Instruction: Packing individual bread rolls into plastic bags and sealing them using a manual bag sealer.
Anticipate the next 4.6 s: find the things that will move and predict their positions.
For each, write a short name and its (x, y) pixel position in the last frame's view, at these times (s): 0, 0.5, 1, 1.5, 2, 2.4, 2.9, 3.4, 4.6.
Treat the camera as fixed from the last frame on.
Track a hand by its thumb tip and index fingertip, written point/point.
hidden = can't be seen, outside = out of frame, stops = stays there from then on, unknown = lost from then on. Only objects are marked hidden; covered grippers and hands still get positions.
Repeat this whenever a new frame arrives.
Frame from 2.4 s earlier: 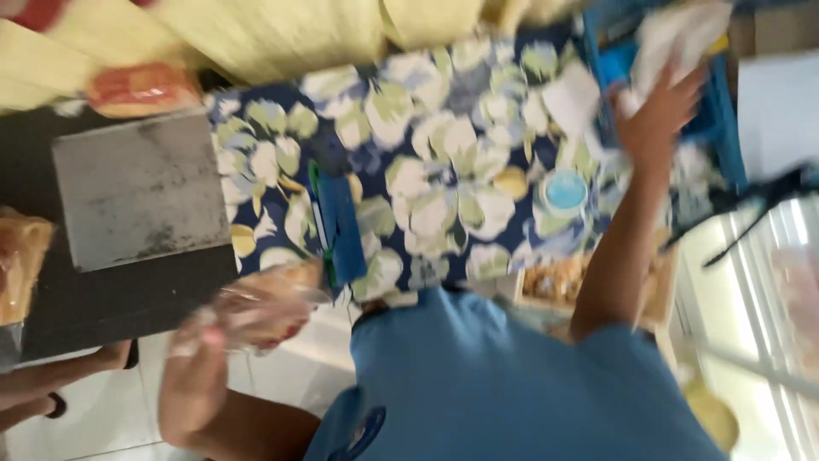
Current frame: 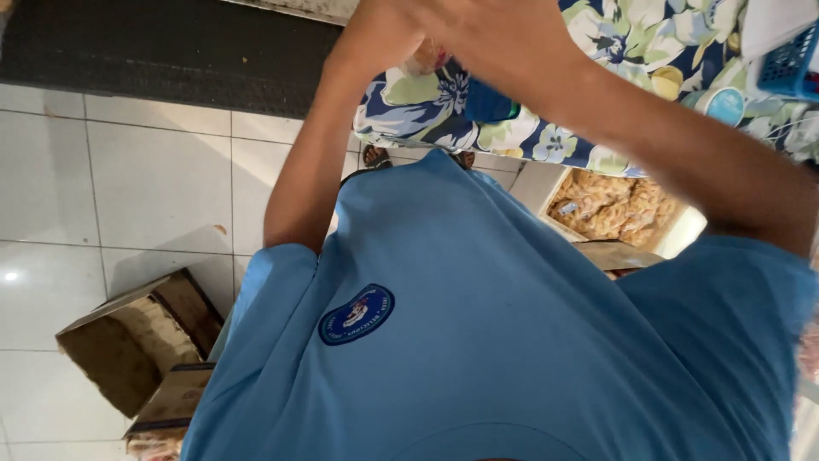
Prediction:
bread loaf in red-printed plastic bag: hidden hidden (429, 64) (425, 36) (407, 55) (395, 3) (593, 99) (758, 123) (767, 124)

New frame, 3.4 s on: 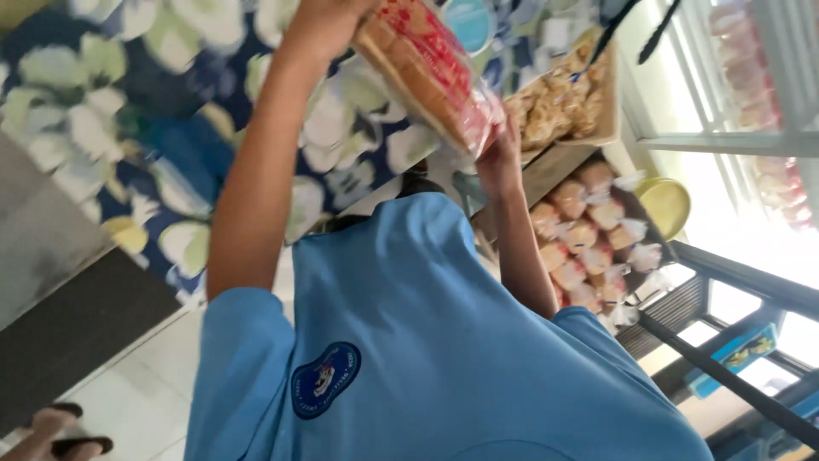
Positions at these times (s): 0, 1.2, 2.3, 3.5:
bread loaf in red-printed plastic bag: (429, 74) (503, 6) hidden (434, 103)
bread loaf in red-printed plastic bag: hidden hidden outside (11, 420)
left hand: outside (429, 24)/(427, 31) outside (14, 434)/outside
right hand: (501, 119)/(498, 93) (482, 69)/(559, 34) (63, 326)/(13, 288) outside

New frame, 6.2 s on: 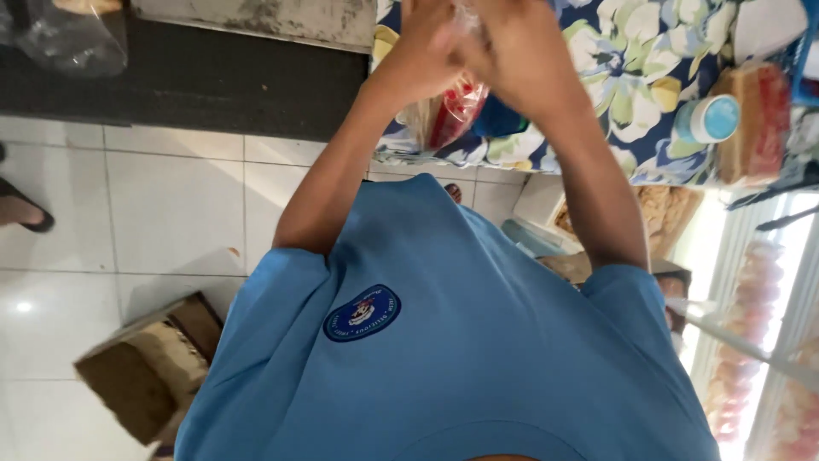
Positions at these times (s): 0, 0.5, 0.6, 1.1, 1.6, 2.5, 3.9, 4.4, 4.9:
bread loaf in red-printed plastic bag: (448, 109) (434, 70) (436, 60) (380, 84) (391, 82) (405, 53) (406, 89) (406, 52) (718, 80)
left hand: (487, 51)/outside (466, 36)/(479, 17) (459, 32)/(475, 2) (426, 40)/(428, 47) (414, 53)/(436, 29) (493, 93)/(484, 108) (494, 99)/(487, 102) (433, 77)/(438, 88) outside/(813, 27)
right hand: (460, 29)/outside outside (435, 30)/(438, 5) (370, 19)/outside (408, 13)/outside (500, 107)/(519, 65) (524, 91)/(525, 111) (600, 104)/(587, 108) (650, 129)/(603, 98)

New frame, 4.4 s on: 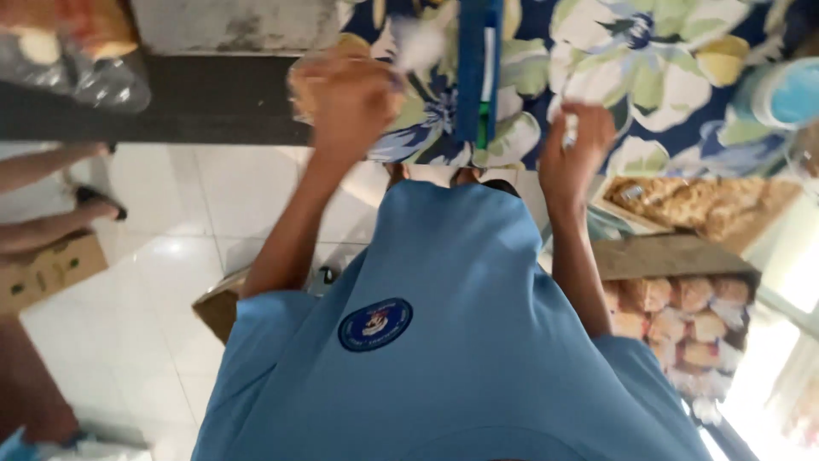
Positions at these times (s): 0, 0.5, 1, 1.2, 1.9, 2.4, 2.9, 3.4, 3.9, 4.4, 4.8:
bread loaf in red-printed plastic bag: (320, 87) (558, 131) (720, 99) (724, 97) (721, 84) (797, 82) stops
bread loaf in red-printed plastic bag: (97, 28) (97, 28) (97, 28) (97, 28) (97, 28) (97, 28) (97, 28) (97, 28) (97, 28) (116, 84) (192, 167)
left hand: (376, 93)/(380, 105) (731, 41)/(632, 114) outside/(744, 3) (745, 12)/(732, 8) (707, 84)/(703, 73) (686, 131)/(684, 127) (511, 192)/(536, 186) (267, 133)/(264, 112) (152, 63)/(175, 74) (196, 108)/(204, 121) (195, 149)/(215, 141)
right hand: (559, 111)/(555, 110) (619, 140)/(573, 97) (740, 163)/(688, 149) (756, 159)/(776, 174) outside (715, 133)/(756, 118) (618, 115)/(683, 69) (263, 117)/(270, 54) (161, 117)/(154, 74) (260, 69)/(250, 58) (238, 117)/(228, 85)

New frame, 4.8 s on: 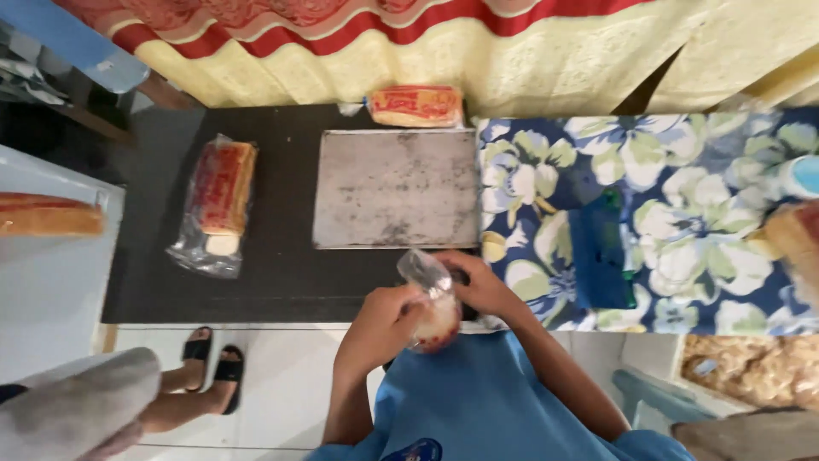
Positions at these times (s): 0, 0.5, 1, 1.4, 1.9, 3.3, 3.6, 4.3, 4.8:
bread loaf in red-printed plastic bag: (433, 318) (568, 284) (587, 270) (566, 287) (589, 303) (563, 290) (583, 318) (620, 314) (648, 336)
left hand: (425, 304)/(434, 299) (552, 276)/(542, 282) (561, 253)/(546, 235) (532, 254)/(533, 265) (578, 269)/(564, 281) (509, 283)/(499, 271) unknown
right hand: (438, 283)/(430, 261) (599, 237)/(596, 242) (632, 239)/(629, 219) (620, 232)/(596, 234) (627, 282)/(621, 225) (611, 247)/(591, 250) (622, 265)/(603, 271) (620, 285)/(605, 266) (652, 314)/(604, 291)

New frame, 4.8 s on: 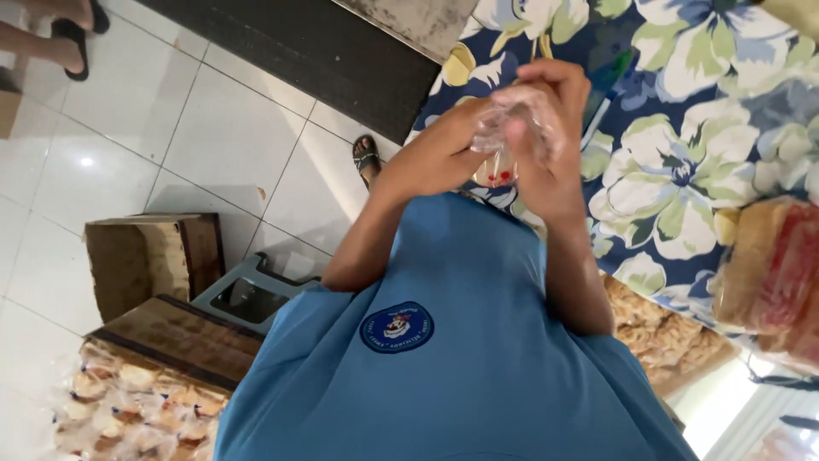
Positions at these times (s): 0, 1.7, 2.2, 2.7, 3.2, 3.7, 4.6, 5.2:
bread loaf in red-printed plastic bag: (499, 160) (527, 152) (495, 144) (462, 136) (427, 128) (461, 116) (466, 119) (444, 104)
left hand: (506, 129)/(525, 134) (549, 126)/(555, 129) unknown
right hand: (517, 128)/(498, 96) (522, 125)/(522, 68) unknown

